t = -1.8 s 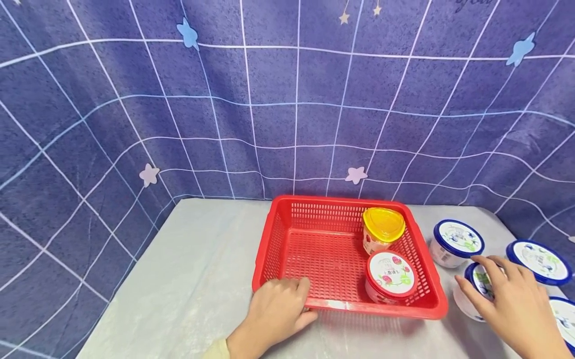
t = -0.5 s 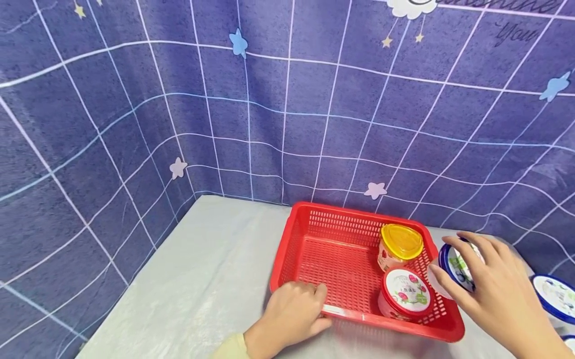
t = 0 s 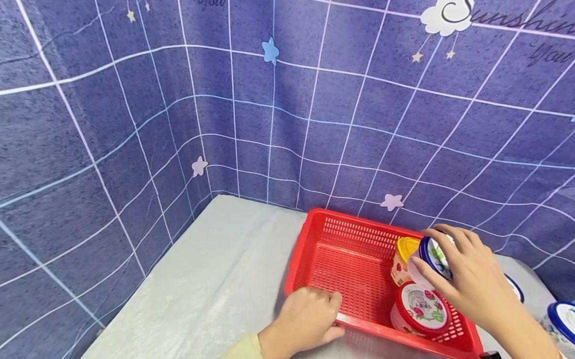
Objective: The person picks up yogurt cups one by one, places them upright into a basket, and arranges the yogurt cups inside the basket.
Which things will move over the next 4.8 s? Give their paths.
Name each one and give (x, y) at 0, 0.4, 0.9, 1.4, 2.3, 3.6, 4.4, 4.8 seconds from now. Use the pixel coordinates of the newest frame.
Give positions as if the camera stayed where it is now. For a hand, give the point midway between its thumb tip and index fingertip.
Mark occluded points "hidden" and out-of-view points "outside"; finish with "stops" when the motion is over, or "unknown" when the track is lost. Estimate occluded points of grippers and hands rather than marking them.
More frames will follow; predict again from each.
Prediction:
small blue-lidded yogurt cup: (429, 262) (412, 259) (395, 253) (385, 249) (377, 250) (372, 252) (369, 252) (367, 253)
right hand: (411, 250) (398, 245) (377, 241) (367, 241) (358, 241) (352, 243) stops

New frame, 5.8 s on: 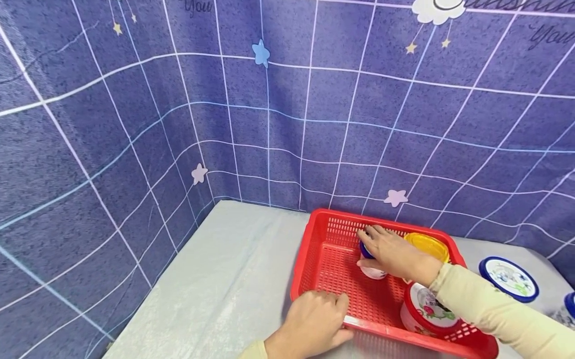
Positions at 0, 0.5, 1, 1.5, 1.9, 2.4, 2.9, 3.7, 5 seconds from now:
right hand: (352, 248) (380, 260) (431, 290) (509, 317) (543, 334) outside outside outside outside

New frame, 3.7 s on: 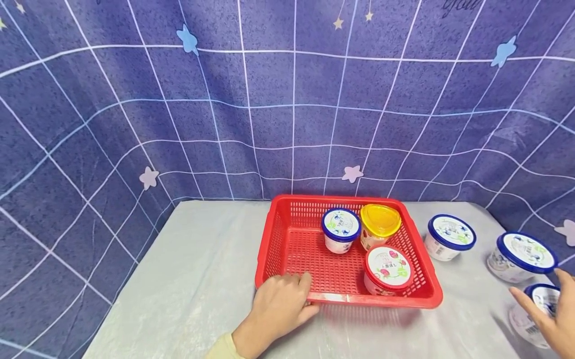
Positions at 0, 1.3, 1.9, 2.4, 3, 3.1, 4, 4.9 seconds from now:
blue-lidded yogurt cup: (536, 314) (544, 317) (539, 315) (532, 311) (515, 302) (506, 298) (479, 282) (435, 264)
right hand: (531, 275) (532, 286) (531, 287) unknown

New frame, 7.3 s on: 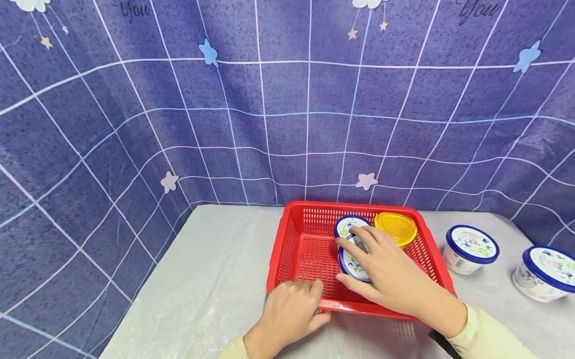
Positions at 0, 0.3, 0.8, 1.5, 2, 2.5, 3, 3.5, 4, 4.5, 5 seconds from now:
blue-lidded yogurt cup: (355, 264) (350, 266) (347, 272) (346, 275) (346, 279) (347, 278) (354, 277) stops
right hand: (331, 259) (326, 264) (326, 270) (324, 272) (324, 273) (326, 270) (345, 272) (371, 266) (415, 236) (487, 214) (532, 216)

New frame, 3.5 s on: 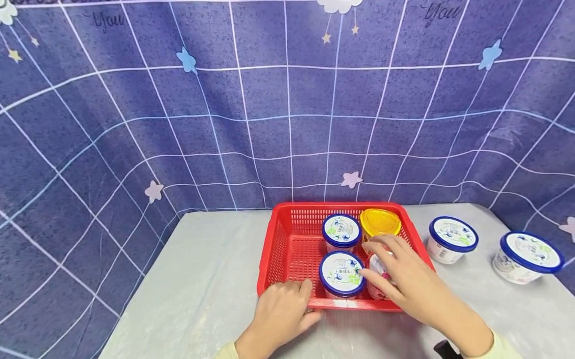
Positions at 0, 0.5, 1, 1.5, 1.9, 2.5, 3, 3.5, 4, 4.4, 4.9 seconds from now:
blue-lidded yogurt cup: (526, 257) (526, 257) (526, 257) (526, 257) (526, 257) (526, 257) (517, 256) (516, 257) (530, 242) (527, 230) (519, 224)
right hand: (356, 262) (396, 230) (463, 204) (504, 204) (507, 211) (508, 225) (498, 234) (502, 233) (516, 220) (508, 208) (496, 204)

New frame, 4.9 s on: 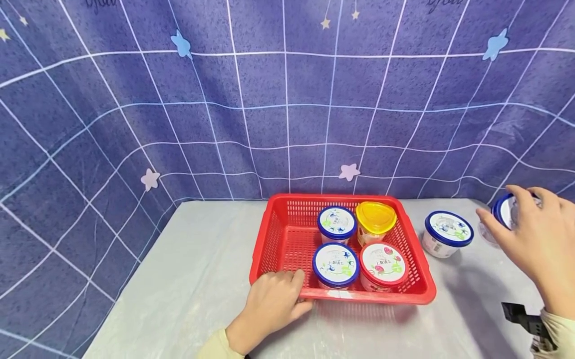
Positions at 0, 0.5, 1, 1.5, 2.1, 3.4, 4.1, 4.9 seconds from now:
blue-lidded yogurt cup: (502, 217) (455, 212) (381, 222) (349, 224) (322, 224) (283, 227) (274, 222) (275, 227)
right hand: (492, 200) (476, 201) (442, 206) (414, 213) (361, 217) (284, 226) (267, 220) (267, 228)

